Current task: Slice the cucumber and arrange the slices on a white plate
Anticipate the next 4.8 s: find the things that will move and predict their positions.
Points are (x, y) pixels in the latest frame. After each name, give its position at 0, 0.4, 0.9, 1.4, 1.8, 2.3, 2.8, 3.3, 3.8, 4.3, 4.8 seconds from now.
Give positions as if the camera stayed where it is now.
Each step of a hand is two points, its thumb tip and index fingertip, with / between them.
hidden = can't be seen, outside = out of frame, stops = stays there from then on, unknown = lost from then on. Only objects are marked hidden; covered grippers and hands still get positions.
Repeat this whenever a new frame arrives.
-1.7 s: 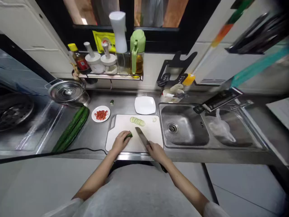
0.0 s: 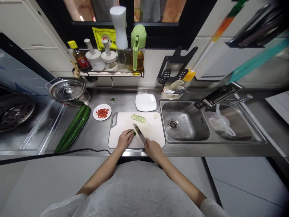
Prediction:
kitchen knife: (141, 135) (140, 137) (140, 137) (141, 139) (140, 138) (140, 137) (140, 138) (138, 138) (146, 132) (153, 136) (154, 135)
cucumber slice: hidden hidden hidden hidden hidden hidden hidden hidden (141, 128) (143, 131) (146, 123)
left hand: (133, 135)/(135, 131) (133, 135)/(135, 131) (133, 135)/(135, 131) (133, 135)/(135, 131) (133, 135)/(135, 131) (133, 135)/(134, 131) (133, 135)/(134, 131) (132, 134)/(134, 131) (131, 131)/(129, 124) (141, 130)/(142, 129) (144, 123)/(146, 123)
right hand: (146, 142)/(146, 143) (145, 143)/(145, 144) (145, 144)/(145, 144) (146, 146)/(145, 145) (145, 145)/(145, 145) (145, 144)/(144, 144) (145, 144)/(143, 144) (144, 144)/(142, 144) (152, 138)/(151, 136) (159, 139)/(156, 133) (163, 139)/(159, 134)

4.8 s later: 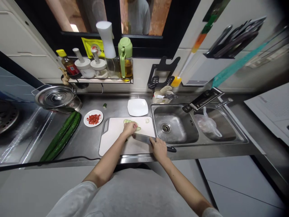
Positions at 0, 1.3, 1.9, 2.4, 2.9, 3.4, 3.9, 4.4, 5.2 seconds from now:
kitchen knife: (145, 139) (133, 138) (130, 138) (129, 140) stops
left hand: (135, 128)/(138, 128) (124, 142)/(125, 136) (122, 139)/(125, 135) stops
right hand: (154, 143)/(151, 138) (137, 144)/(138, 146) (135, 145)/(135, 146) (133, 146)/(134, 146) stops

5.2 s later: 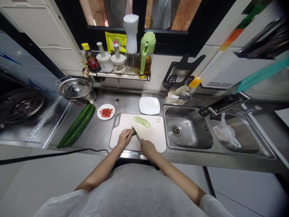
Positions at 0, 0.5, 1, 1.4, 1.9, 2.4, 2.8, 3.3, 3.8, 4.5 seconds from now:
kitchen knife: (138, 137) (137, 136) (136, 135) (138, 135) (142, 134) (145, 137) stops
short cucumber piece: (134, 132) (133, 132) (133, 132) (131, 134) (126, 125) (126, 121) (125, 116) (120, 117) (117, 117) (117, 119)
left hand: (132, 133)/(134, 130) (132, 133)/(134, 130) (131, 133)/(134, 130) (132, 136)/(133, 130) (127, 126)/(127, 120) (126, 123)/(127, 117) (126, 118)/(125, 112) (122, 118)/(119, 113) (120, 118)/(115, 113) (139, 133)/(139, 128)
right hand: (143, 143)/(141, 143) (142, 143)/(141, 143) (141, 143)/(140, 142) (142, 142)/(142, 143) (146, 142)/(147, 140) (149, 147)/(150, 138) stops

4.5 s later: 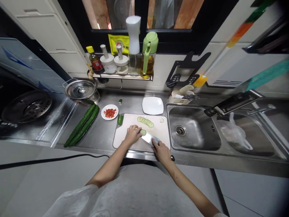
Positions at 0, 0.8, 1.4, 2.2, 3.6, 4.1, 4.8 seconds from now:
kitchen knife: (149, 139) (149, 139) (147, 137) (141, 142) stops
cucumber slice: (143, 132) (138, 133) (132, 138) stops
left hand: (142, 134)/(142, 128) (137, 131)/(137, 131) (133, 136)/(136, 138) (133, 139)/(130, 134) stops
right hand: (153, 147)/(153, 139) (153, 146)/(153, 138) (152, 145)/(152, 138) (149, 150)/(148, 148) (147, 150)/(145, 148) stops

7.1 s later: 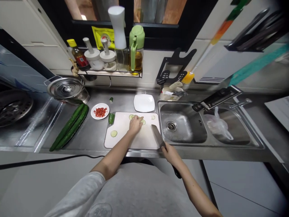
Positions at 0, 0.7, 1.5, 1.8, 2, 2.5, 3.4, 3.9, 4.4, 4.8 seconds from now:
kitchen knife: (158, 137) (159, 137) (137, 139) (138, 138) (135, 139) (132, 139) (133, 140) (134, 140) (136, 142) (142, 143)
cucumber slice: (143, 122) (143, 123) (126, 134) stops
left hand: (142, 122)/(143, 117) (140, 122)/(142, 122) (124, 130)/(126, 131) (125, 125)/(128, 125) (125, 132)/(123, 129) stops
right hand: (163, 146)/(161, 145) (164, 146)/(162, 145) (143, 147)/(142, 146) (144, 147)/(144, 146) (143, 148)/(142, 146) (140, 147)/(139, 145) (141, 147)/(138, 144) (142, 147)/(139, 144) (144, 149)/(141, 146) (151, 150)/(148, 148)

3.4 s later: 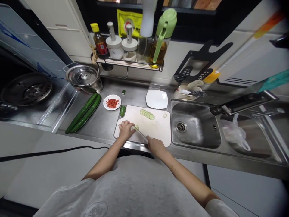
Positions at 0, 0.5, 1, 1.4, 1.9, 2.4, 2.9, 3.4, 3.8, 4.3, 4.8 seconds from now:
kitchen knife: (143, 136) (143, 135) (145, 138) (152, 140) (155, 138) (155, 137) (154, 136) (154, 136) (160, 134) (167, 138) (162, 135)
cucumber slice: (136, 128) (136, 128) (136, 128) (136, 128) (137, 128) (137, 129) (125, 126) stops
cucumber slice: (152, 117) (152, 117) (152, 117) (152, 117) (152, 117) (152, 117) (152, 117) (152, 117) (152, 117) (153, 117) (143, 128)
left hand: (135, 130)/(135, 125) (135, 130)/(135, 125) (135, 129)/(133, 125) (136, 129)/(135, 125) (137, 128)/(135, 125) (135, 128)/(137, 126) (122, 125)/(124, 122) (123, 123)/(124, 122) (144, 119)/(144, 116) (153, 117)/(155, 116) (141, 125)/(142, 126)
right hand: (151, 143)/(148, 140) (151, 143)/(149, 140) (154, 146)/(151, 142) (160, 148)/(158, 145) (161, 146)/(159, 143) (162, 146)/(160, 142) (160, 144)/(158, 141) (160, 144)/(158, 142) (165, 144)/(164, 142) (172, 149)/(170, 145) (167, 145)/(166, 143)

